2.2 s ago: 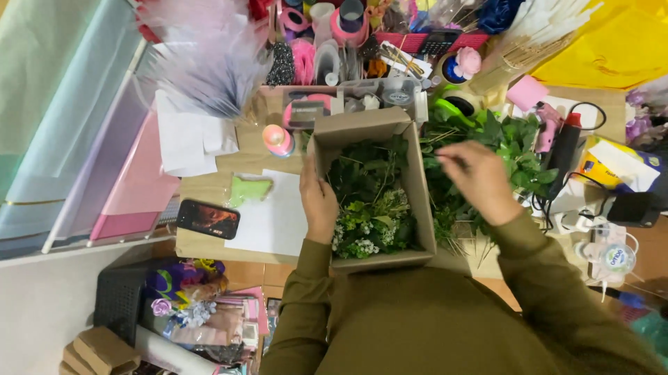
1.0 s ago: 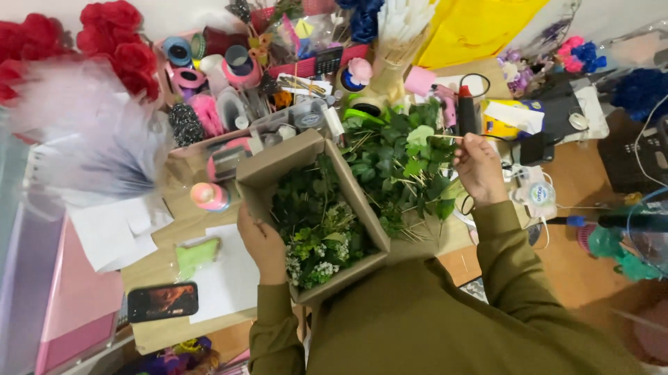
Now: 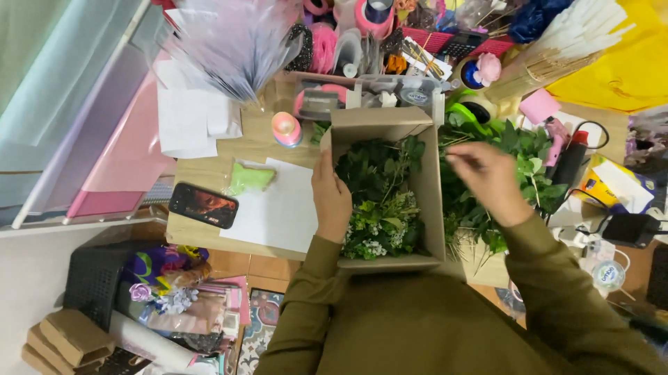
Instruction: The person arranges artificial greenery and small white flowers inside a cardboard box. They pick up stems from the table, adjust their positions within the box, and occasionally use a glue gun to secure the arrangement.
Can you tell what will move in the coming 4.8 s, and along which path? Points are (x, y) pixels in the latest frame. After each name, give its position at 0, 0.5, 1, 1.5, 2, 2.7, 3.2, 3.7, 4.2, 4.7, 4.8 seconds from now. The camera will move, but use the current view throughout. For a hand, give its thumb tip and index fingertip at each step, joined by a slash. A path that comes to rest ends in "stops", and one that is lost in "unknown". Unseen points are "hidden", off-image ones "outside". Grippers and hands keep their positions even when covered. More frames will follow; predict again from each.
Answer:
grey-green leaf sprig on a wooden pick: hidden hidden (462, 137) (534, 189) (534, 195) hidden hidden hidden hidden hidden hidden
small green leaf sprig on a wooden pick: hidden hidden hidden hidden hidden hidden hidden (407, 150) (481, 182) (525, 163) (517, 163)
left hand: (333, 177)/(325, 144) (339, 173)/(330, 146) (348, 172)/(349, 153) (357, 174)/(361, 160) (354, 174)/(359, 161) (370, 159)/(374, 154) (369, 177)/(369, 185) (395, 148)/(395, 143) (487, 189)/(478, 183) (427, 198)/(419, 188) (410, 196)/(403, 187)
right hand: (450, 159)/(448, 151) (387, 155)/(390, 158) (447, 166)/(447, 158) (529, 212)/(535, 205) (519, 223)/(522, 215) (430, 161)/(427, 156) (452, 201)/(451, 194) (460, 210)/(459, 203) (480, 207)/(478, 199) (526, 183)/(529, 177) (522, 182)/(529, 174)

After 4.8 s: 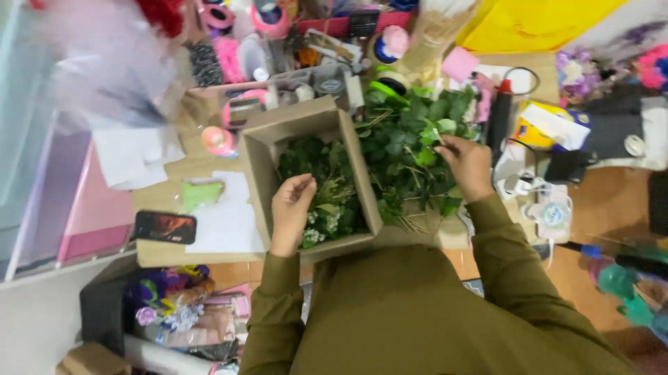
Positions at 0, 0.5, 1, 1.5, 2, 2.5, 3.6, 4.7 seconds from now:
dark green three-leaf sprig on a pick: hidden hidden (308, 143) (344, 148) (467, 112) (440, 108) (440, 108) hidden
dark green three-leaf sprig on a pick: hidden hidden hidden hidden hidden (295, 159) (321, 139) (444, 112)
left hand: (313, 184)/(310, 177) (299, 153)/(303, 151) (304, 148)/(300, 140) (328, 164)/(328, 157) (349, 178)/(346, 169) (295, 157)/(293, 149) (317, 138)/(321, 138) (300, 151)/(314, 144)
right hand: (438, 146)/(443, 137) (462, 159)/(462, 155) (426, 168)/(426, 162) (345, 180)/(347, 172) (466, 138)/(469, 133) (490, 126)/(488, 118) (344, 181)/(340, 156) (467, 143)/(468, 135)

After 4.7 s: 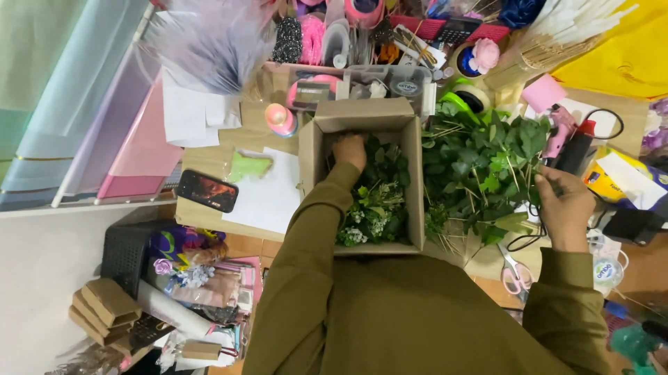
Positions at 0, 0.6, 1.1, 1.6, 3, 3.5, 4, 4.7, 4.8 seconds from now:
dark green veined leaf sprig on a pick: hidden hidden (439, 146) (552, 157) (525, 139) (525, 139) (525, 139) hidden hidden
green leaf sprig on a wooden pick: hidden hidden hidden hidden hidden (408, 154) (480, 186) (532, 144) (520, 138)
left hand: (355, 144)/(369, 140) (365, 142)/(369, 145) (418, 159)/(422, 157) (399, 173)/(400, 160) (380, 143)/(386, 137) (418, 185)/(406, 194) (460, 226)/(450, 218) (408, 205)/(417, 197) (394, 196)/(401, 188)
right hand: (541, 177)/(544, 169) (530, 185)/(532, 175) (440, 195)/(439, 174) (543, 188)/(546, 181) (467, 185)/(465, 179) (428, 194)/(416, 191) (453, 225)/(446, 224) (524, 179)/(530, 178) (520, 177)/(526, 173)

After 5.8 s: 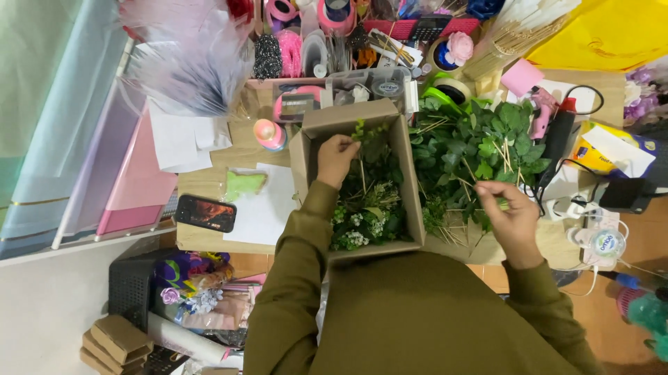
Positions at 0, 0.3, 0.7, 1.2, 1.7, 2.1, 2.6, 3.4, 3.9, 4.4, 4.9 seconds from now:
bright yellow-green sprig on a pick: (362, 135) (397, 147) (478, 180) (438, 221) (436, 216) (436, 216) (436, 216) hidden hidden hidden hidden
dark green leaf sprig on a wooden pick: hidden hidden hidden hidden hidden hidden (353, 161) (470, 181) (510, 126) (503, 128) (503, 128)
left hand: (358, 143)/(353, 142) (382, 161)/(383, 162) (449, 202)/(439, 176) (357, 198)/(356, 191) (346, 181)/(347, 175) (339, 177)/(343, 174) (345, 159)/(344, 149) (399, 196)/(390, 173) (366, 187)/(366, 176) (370, 182)/(364, 175) (389, 163)/(387, 157)
right hand: (475, 190)/(475, 184) (421, 186)/(404, 182) (462, 209)/(456, 202) (459, 228)/(460, 225) (476, 230)/(476, 221) (477, 219)/(474, 214) (456, 206)/(453, 199) (486, 203)/(479, 196) (515, 149)/(519, 142) (521, 180)/(517, 174) (503, 187)/(501, 182)

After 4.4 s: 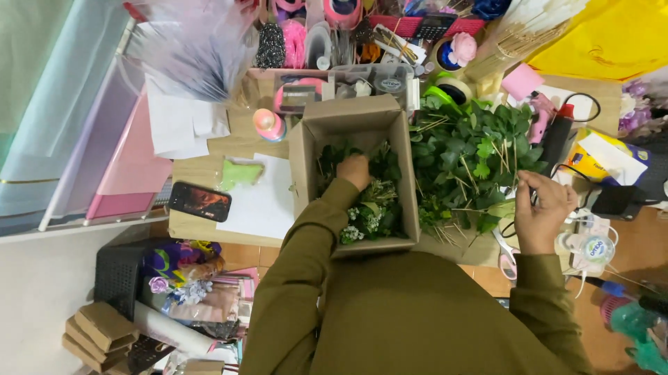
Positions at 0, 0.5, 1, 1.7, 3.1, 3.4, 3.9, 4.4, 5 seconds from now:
broad three-leaf sprig with pale undersides: hidden (390, 162) (385, 137) (457, 172) (569, 165) (573, 174) (547, 188) (532, 184) (520, 180)
left hand: (370, 179)/(364, 171) (390, 160)/(389, 154) (381, 150)/(387, 147) (466, 199)/(462, 200) (546, 205)/(543, 197) (548, 211)/(548, 203) (543, 204)/(541, 192) (541, 205)/(542, 192) (538, 197)/(533, 189)
right hand: (521, 182)/(517, 175) (503, 187)/(501, 182) (412, 185)/(410, 163) (457, 215)/(452, 207) (568, 206)/(570, 192) (556, 202)/(552, 194) (543, 208)/(549, 204) (547, 211)/(553, 205) (553, 209)/(553, 204)

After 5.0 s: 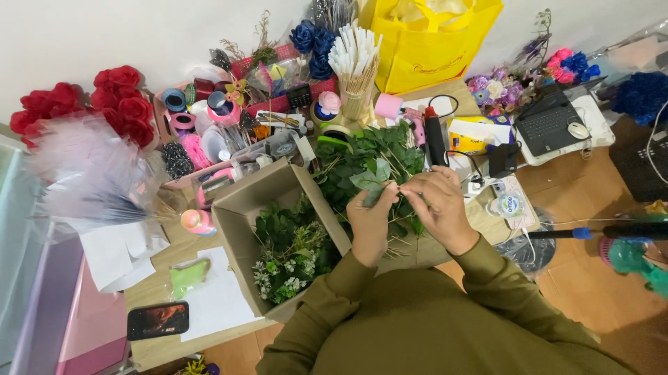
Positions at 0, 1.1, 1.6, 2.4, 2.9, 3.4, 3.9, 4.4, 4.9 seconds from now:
broad three-leaf sprig with pale undersides: (374, 179) (378, 174) (381, 171) (380, 170) (399, 161) (403, 158) (398, 185) (369, 181) (351, 176)
left hand: (394, 186)/(393, 181) (394, 182)/(375, 167) (401, 180)/(366, 158) (389, 182)/(369, 152) (404, 178)/(408, 168) (409, 173)/(408, 171) (395, 195)/(393, 193) (374, 177)/(376, 170) (366, 176)/(375, 180)
right hand: (403, 190)/(400, 186) (409, 176)/(405, 178) (406, 175)/(403, 176) (408, 185)/(398, 183) (413, 185)/(403, 183) (409, 188)/(403, 186) (388, 200)/(391, 196) (379, 194)/(376, 195) (377, 196)/(372, 190)

